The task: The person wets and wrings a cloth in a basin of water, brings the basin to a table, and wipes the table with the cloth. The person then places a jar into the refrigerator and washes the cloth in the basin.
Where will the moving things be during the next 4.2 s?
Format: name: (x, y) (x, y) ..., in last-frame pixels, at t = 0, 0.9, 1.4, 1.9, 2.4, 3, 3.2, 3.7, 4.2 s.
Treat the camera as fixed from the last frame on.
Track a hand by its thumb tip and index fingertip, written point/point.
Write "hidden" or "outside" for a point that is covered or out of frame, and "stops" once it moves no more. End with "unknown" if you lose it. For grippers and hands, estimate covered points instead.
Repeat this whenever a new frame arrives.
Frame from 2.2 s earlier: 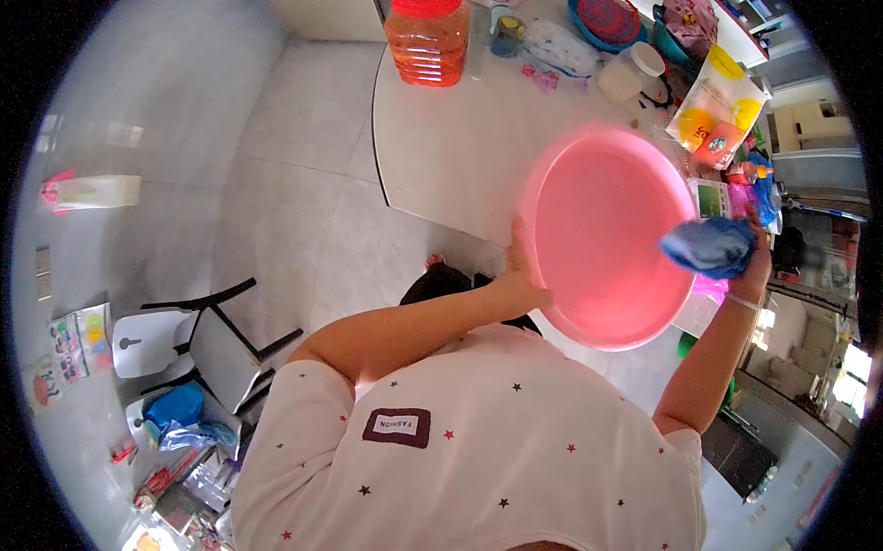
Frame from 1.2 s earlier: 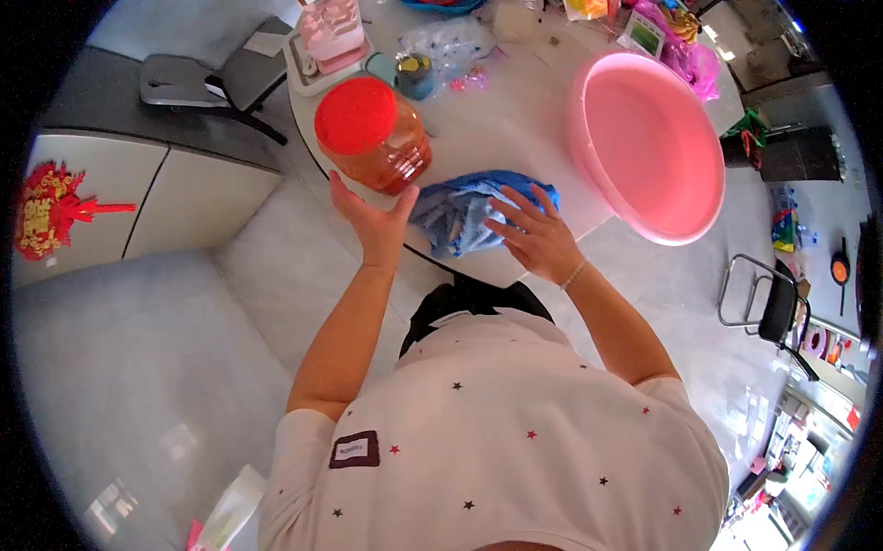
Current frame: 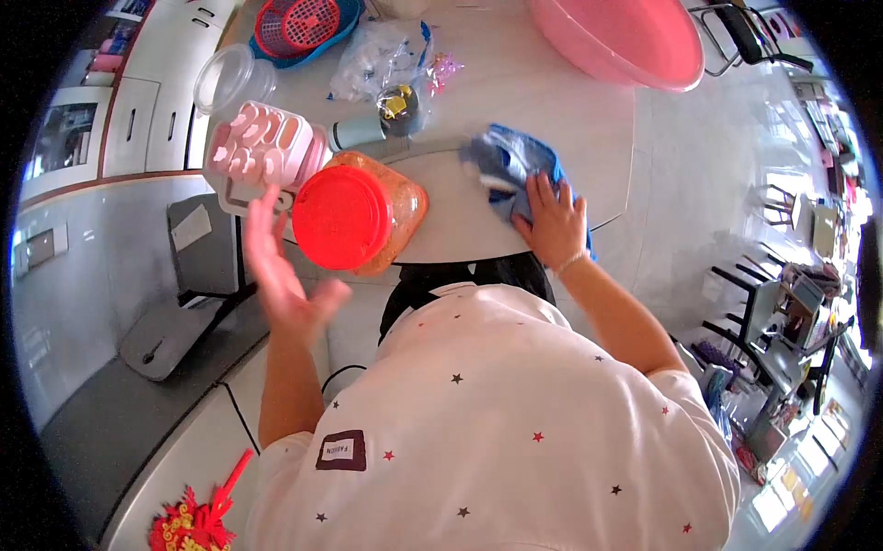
blue cloth: (520, 176) (476, 196) stops
pink popsicle mold: (258, 146) (258, 146) (257, 150) (247, 135) (237, 147) (263, 171) (258, 206) (261, 210) (234, 170)
long pink ice tray: (312, 154) (312, 154) (257, 161) (250, 161) (235, 207) (260, 187) (243, 213) (241, 218) (238, 185)
white rectangular tray: (255, 186) (255, 186) (255, 186) (255, 186) (255, 186) (261, 162) (265, 184) (265, 187) (254, 158)
straw with green ornament: hidden hidden hidden hidden hidden hidden (226, 142) (227, 146) (177, 120)
left hand: (353, 266)/(264, 197) (312, 248)/(275, 230) (241, 173)/(256, 169) (233, 167)/(236, 168) (225, 219)/(226, 214) (242, 215)/(258, 200) (246, 218)/(247, 208) (245, 234)/(247, 224) (225, 195)/(228, 188)
right hand: (520, 208)/(535, 169) (388, 271)/(346, 163) (276, 110)/(286, 111) (266, 112)/(272, 116) (256, 127)/(261, 131) (272, 144)/(288, 142) (290, 155)/(297, 145) (274, 126)/(278, 121) (241, 113)/(252, 108)

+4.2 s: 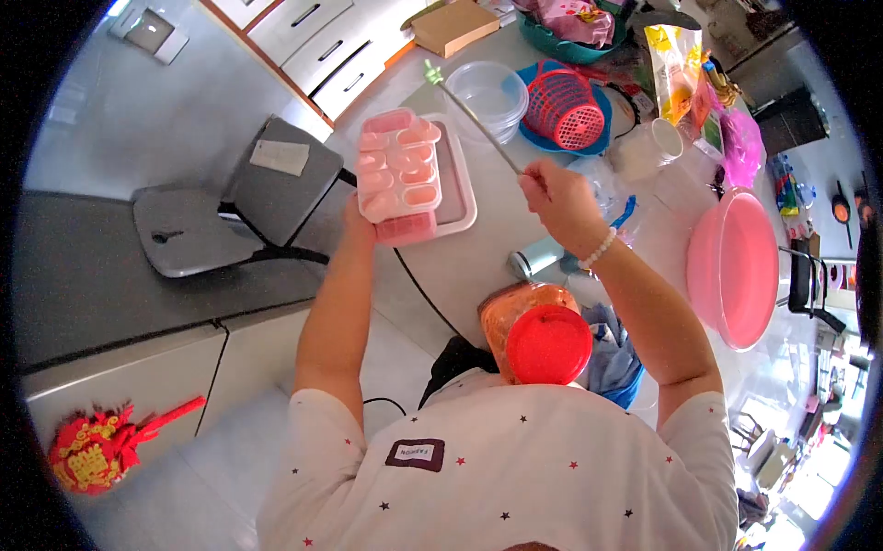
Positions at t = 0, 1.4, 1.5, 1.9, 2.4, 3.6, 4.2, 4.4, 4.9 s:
large jar with red lid: (537, 335) (537, 335) (537, 335) (537, 335) (534, 340) (364, 350) (405, 366) (419, 338) (368, 241)
pink popsicle mold: (397, 168) (400, 117) stops
long pink ice tray: (400, 190) (397, 153) stops
white rectangular tray: (430, 179) (429, 145) stops
straw with green ornament: (475, 118) (387, 104) (395, 102) (389, 122) stops
small pale teal bottle: (537, 256) (537, 256) (537, 256) (537, 256) (537, 256) (534, 162) stops
flat gray strip: (527, 268) (527, 268) (527, 268) (527, 268) (527, 268) (527, 268) (536, 272) (562, 309) (667, 196)
left hand: (376, 183)/(380, 178) (395, 118)/(388, 108) (396, 118)/(390, 106) (453, 262)/(476, 218) (531, 388)/(525, 315) (386, 395)/(304, 351) (433, 415)/(336, 367) (443, 395)/(350, 334) (366, 298)/(306, 213)
right hand: (523, 180)/(527, 180) (487, 190)/(487, 186) (517, 201)/(514, 196) (605, 293)/(600, 272) (561, 370)/(583, 318) (519, 177)/(554, 158) (530, 285)/(533, 275) (543, 308)/(545, 303) (671, 192)/(674, 189)

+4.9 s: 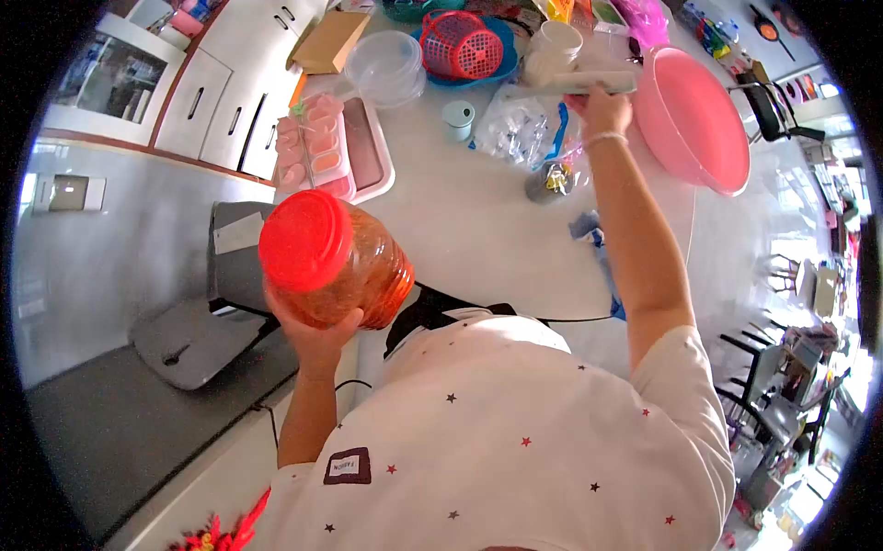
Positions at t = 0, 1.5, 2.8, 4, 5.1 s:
blue cloth: (596, 251) (462, 248) (552, 272) (510, 257) (578, 262)
large jar with red lid: (335, 260) (319, 268) (335, 231) (264, 270) (422, 185)
left hand: (358, 309)/(270, 263) (336, 322)/(259, 264) (341, 293)/(283, 207) (284, 324)/(213, 275) (420, 246)/(381, 216)
right hand: (588, 78)/(589, 74) (456, 249)/(449, 227) (544, 254)/(548, 232) (366, 276)/(368, 213) (573, 271)/(575, 234)

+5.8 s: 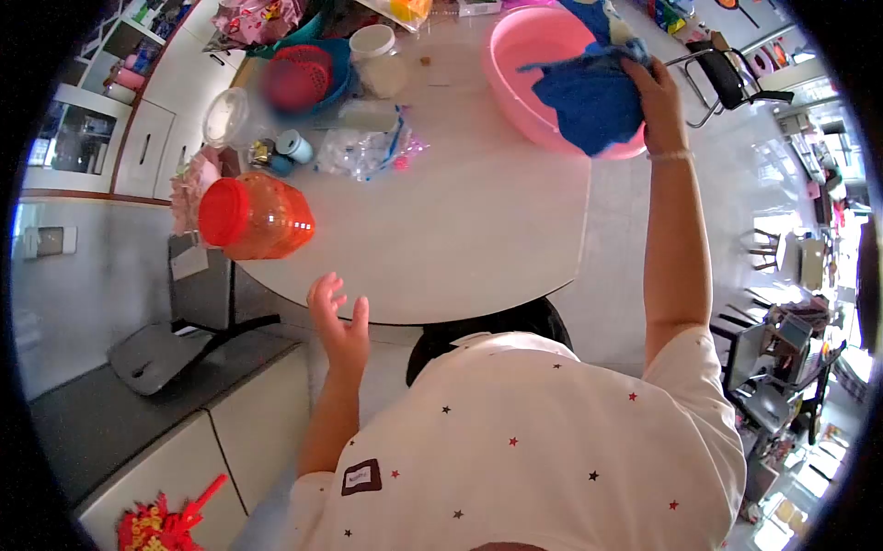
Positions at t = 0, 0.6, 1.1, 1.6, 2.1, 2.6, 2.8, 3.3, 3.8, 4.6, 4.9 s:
blue cloth: (590, 85) (562, 82) (582, 109) (637, 34) (570, 69) (629, 68) (638, 31) (636, 73) (625, 71) (619, 87) (648, 56)
left hand: (364, 300)/(338, 277) (582, 100)/(577, 94) (563, 132)/(546, 121) (587, 22)/(562, 4) (551, 121)/(547, 115) (624, 92)/(607, 60) (609, 74)/(586, 46) (635, 76)/(615, 57) (594, 62)/(600, 69) (610, 95)/(593, 95) (584, 18)/(578, 45)
right hand: (619, 64)/(621, 55) (578, 128)/(567, 121) (591, 121)/(583, 110) outside (592, 111)/(569, 101) (621, 54)/(614, 53) (664, 12)/(663, 3) (607, 64)/(590, 68) (605, 82)/(614, 84) (587, 124)/(574, 119) (627, 78)/(621, 50)

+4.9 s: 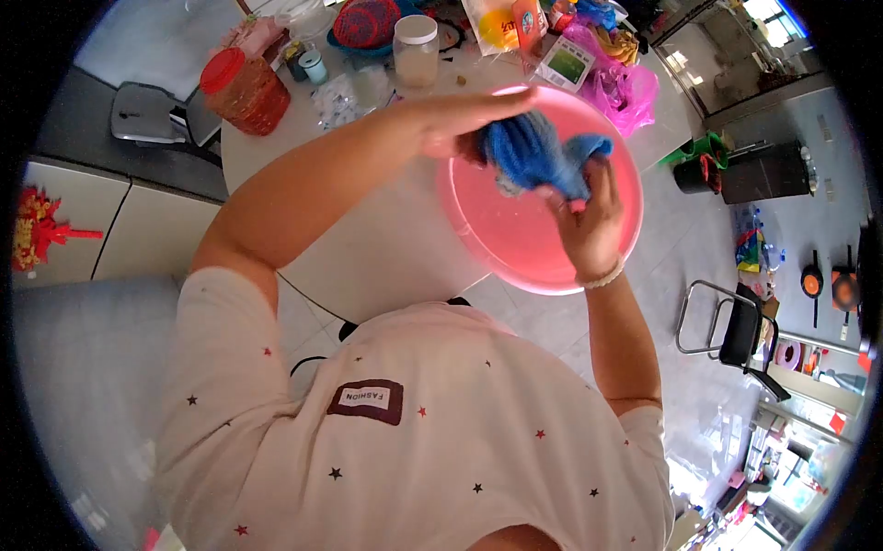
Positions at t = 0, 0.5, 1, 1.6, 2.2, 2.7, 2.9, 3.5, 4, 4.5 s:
blue cloth: (538, 154) (306, 169) (274, 221) (325, 238) (325, 213) (321, 263) (326, 255) (302, 218) (259, 167) (286, 173)
left hand: (534, 92)/(535, 131) (213, 144)/(215, 116) (232, 157)/(233, 133) (298, 228)/(298, 178) (263, 171)/(277, 131) (325, 289)/(329, 253) (324, 292)/(332, 257) (274, 237)/(289, 208) (237, 187)/(247, 159) (273, 202)/(293, 173)
right hand: (536, 186)/(566, 158) (355, 144)/(374, 110) (305, 281)/(307, 284) (301, 246)/(302, 235) (350, 291)/(361, 272) (322, 303)/(339, 266) (317, 305)/(328, 263) (272, 248)/(289, 211) (229, 193)/(240, 161) (277, 214)/(285, 180)

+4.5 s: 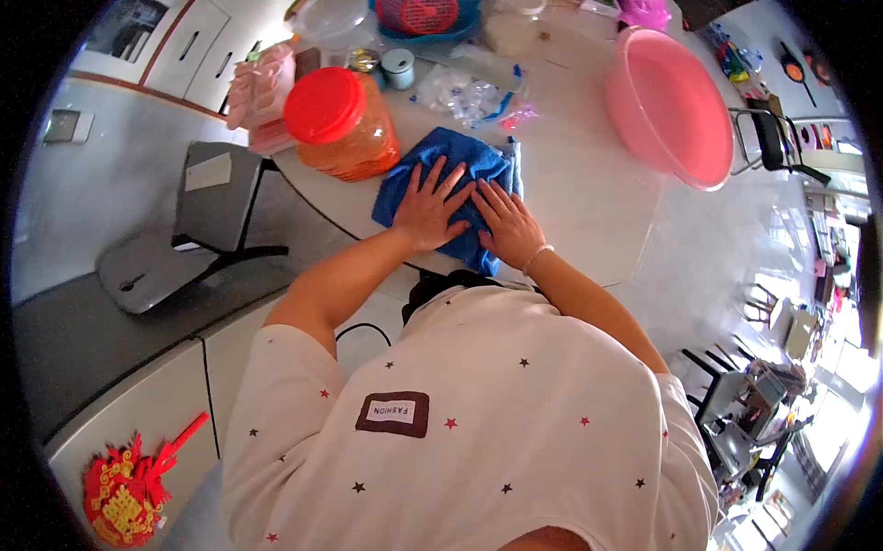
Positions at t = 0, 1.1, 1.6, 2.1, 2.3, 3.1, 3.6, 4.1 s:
blue cloth: (448, 190) (591, 178) (594, 170) (594, 170) (594, 170) (594, 170) (594, 170) hidden
large jar with red lid: (341, 124) (341, 124) (341, 124) (333, 148) (341, 215) (335, 497) (252, 530) (252, 541)
left hand: (466, 225)/(473, 183) (598, 203)/(603, 164) (428, 186)/(419, 171) (335, 234)/(286, 207) (346, 286)/(267, 228) (361, 540)/(290, 517) (274, 550)/outside outside
right hand: (484, 234)/(475, 194) (594, 207)/(602, 172) (431, 165)/(421, 103) (314, 188)/(282, 134) (313, 277)/(270, 223) (330, 548)/(291, 542) outside outside

